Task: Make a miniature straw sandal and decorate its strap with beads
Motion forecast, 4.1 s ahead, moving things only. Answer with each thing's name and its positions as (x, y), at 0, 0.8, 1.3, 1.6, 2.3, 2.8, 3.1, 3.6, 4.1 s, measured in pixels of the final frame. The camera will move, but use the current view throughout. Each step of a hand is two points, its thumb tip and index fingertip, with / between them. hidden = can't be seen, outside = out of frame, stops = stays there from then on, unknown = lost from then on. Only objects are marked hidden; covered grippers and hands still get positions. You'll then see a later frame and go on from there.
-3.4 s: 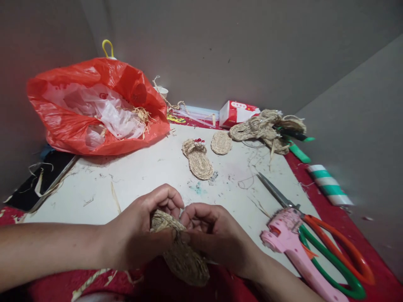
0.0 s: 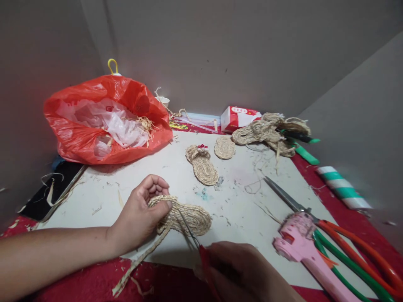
woven straw sandal with loose braid: (181, 217) (180, 218) (182, 220) (181, 221) (182, 218) (180, 216) (177, 219) (179, 218) (176, 210)
small red-handled scissors: (201, 251) (192, 236) (184, 229) (184, 233) (194, 249) (203, 263) (210, 272) (210, 272) hidden
left hand: (171, 201)/(167, 190) (170, 205)/(167, 195) (170, 207)/(167, 198) (169, 208)/(167, 199) (172, 202)/(163, 192) stops
right hand: (201, 269)/(219, 290) (184, 245)/(216, 268) (187, 248)/(198, 264) (177, 241)/(200, 266) unknown

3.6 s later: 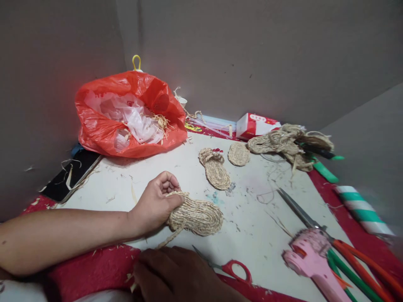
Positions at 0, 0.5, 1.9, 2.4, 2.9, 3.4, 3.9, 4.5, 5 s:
woven straw sandal with loose braid: (193, 216) (192, 208) (195, 204) (194, 208) (198, 210) (197, 209) (199, 210) (199, 210) (201, 213)
small red-handled scissors: (223, 269) hidden hidden hidden hidden hidden (210, 247) (204, 235) (210, 235)
left hand: (184, 199)/(177, 190) (185, 199)/(179, 190) (189, 205)/(185, 194) (187, 208)/(185, 195) (187, 202)/(184, 194) (186, 204)/(183, 193) (189, 205)/(185, 194) stops
right hand: (139, 281)/(140, 280) (187, 209)/(183, 230) (191, 202)/(193, 223) (202, 214)/(198, 235) unknown

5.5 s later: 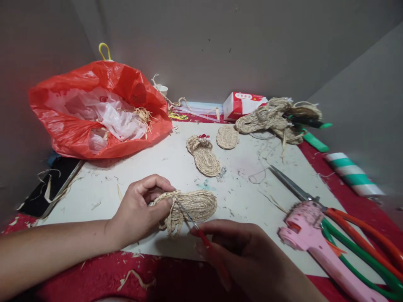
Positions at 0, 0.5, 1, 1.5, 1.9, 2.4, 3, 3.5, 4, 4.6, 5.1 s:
woven straw sandal with loose braid: (186, 206) (185, 208) (188, 213) (188, 215) (189, 216) (188, 215) (186, 213) (183, 213) (186, 213) (188, 219) (195, 225)
small red-handled scissors: (198, 231) (192, 228) (200, 227) (198, 227) (201, 231) (193, 227) (190, 225) (194, 217) (197, 223) (203, 225) (212, 231)
left hand: (174, 201)/(171, 195) (169, 200)/(170, 196) (176, 197)/(175, 190) (171, 204)/(178, 189) (171, 208)/(175, 194) (166, 207)/(167, 199) (166, 205)/(164, 200) (166, 205)/(162, 201) (166, 204)/(167, 199) (168, 208)/(174, 204) (174, 217)/(178, 209)
right hand: (194, 244)/(196, 261) (206, 242)/(192, 223) (202, 243)/(213, 260) (212, 241)/(212, 256) (218, 249)/(218, 269) (212, 254)/(208, 264) (207, 247)/(208, 258) (202, 226)/(213, 237) (209, 241)/(204, 247) (216, 245)/(213, 246) (230, 260)/(240, 267)

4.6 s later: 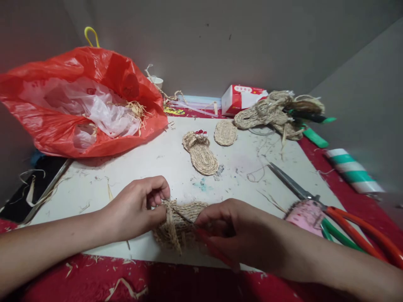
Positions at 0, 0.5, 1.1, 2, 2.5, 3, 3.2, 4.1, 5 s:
woven straw sandal with loose braid: (182, 222) (189, 229) (189, 228) (188, 225) (188, 225) (186, 231) (182, 231) (157, 243) (159, 251)
small red-handled scissors: (198, 230) (207, 237) (206, 237) (219, 211) (224, 201) (212, 186) stops
left hand: (160, 211)/(167, 206) (167, 220)/(171, 212) (179, 216)/(179, 204) (181, 206)/(178, 207) (178, 204)/(177, 205) (178, 209)/(174, 209) (180, 206)/(176, 209) (158, 224)/(180, 193) (170, 231)/(171, 209)
right hand: (211, 250)/(208, 252) (226, 267)/(237, 277) (222, 265)/(232, 276) unknown

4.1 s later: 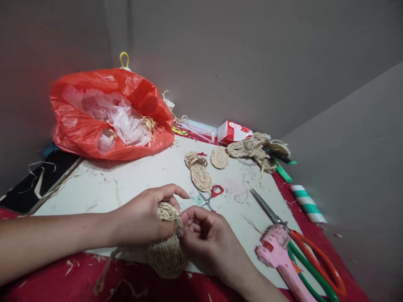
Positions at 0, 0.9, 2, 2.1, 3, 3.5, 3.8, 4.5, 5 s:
woven straw sandal with loose braid: (167, 243) (171, 249) (172, 245) (171, 247) (187, 256) (197, 226) (197, 216) (181, 216) (176, 215)
left hand: (169, 226)/(189, 202) (182, 232)/(184, 214) (182, 229)/(183, 218) (180, 230)/(184, 218) (192, 224)/(190, 208) (142, 142)/(173, 159) (152, 162)/(173, 158) (186, 208)/(194, 215) (181, 209)/(187, 218)
right hand: (177, 234)/(182, 230) (174, 240)/(184, 233) (181, 235)/(184, 232) (181, 235)/(187, 234) (194, 225)/(191, 224) (204, 203)/(202, 206) (209, 196)/(206, 201) (195, 207)/(196, 210) (190, 214)/(190, 216)

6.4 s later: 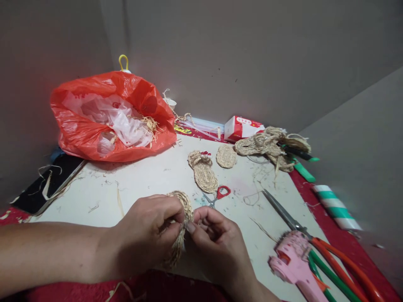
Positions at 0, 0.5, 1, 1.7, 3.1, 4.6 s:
woven straw sandal with loose braid: (178, 230) (176, 252) (179, 255) (180, 259) (180, 259) (194, 269)
left hand: (173, 223)/(179, 231) (180, 239)/(197, 217) (172, 242)/(193, 227) (186, 240)/(194, 222) (177, 234)/(184, 227) (170, 250)/(200, 259)
right hand: (184, 223)/(192, 228) (184, 239)/(192, 240) (187, 238)/(191, 240) (185, 239)/(191, 240) (188, 239)/(189, 242) (196, 239)/(187, 249)

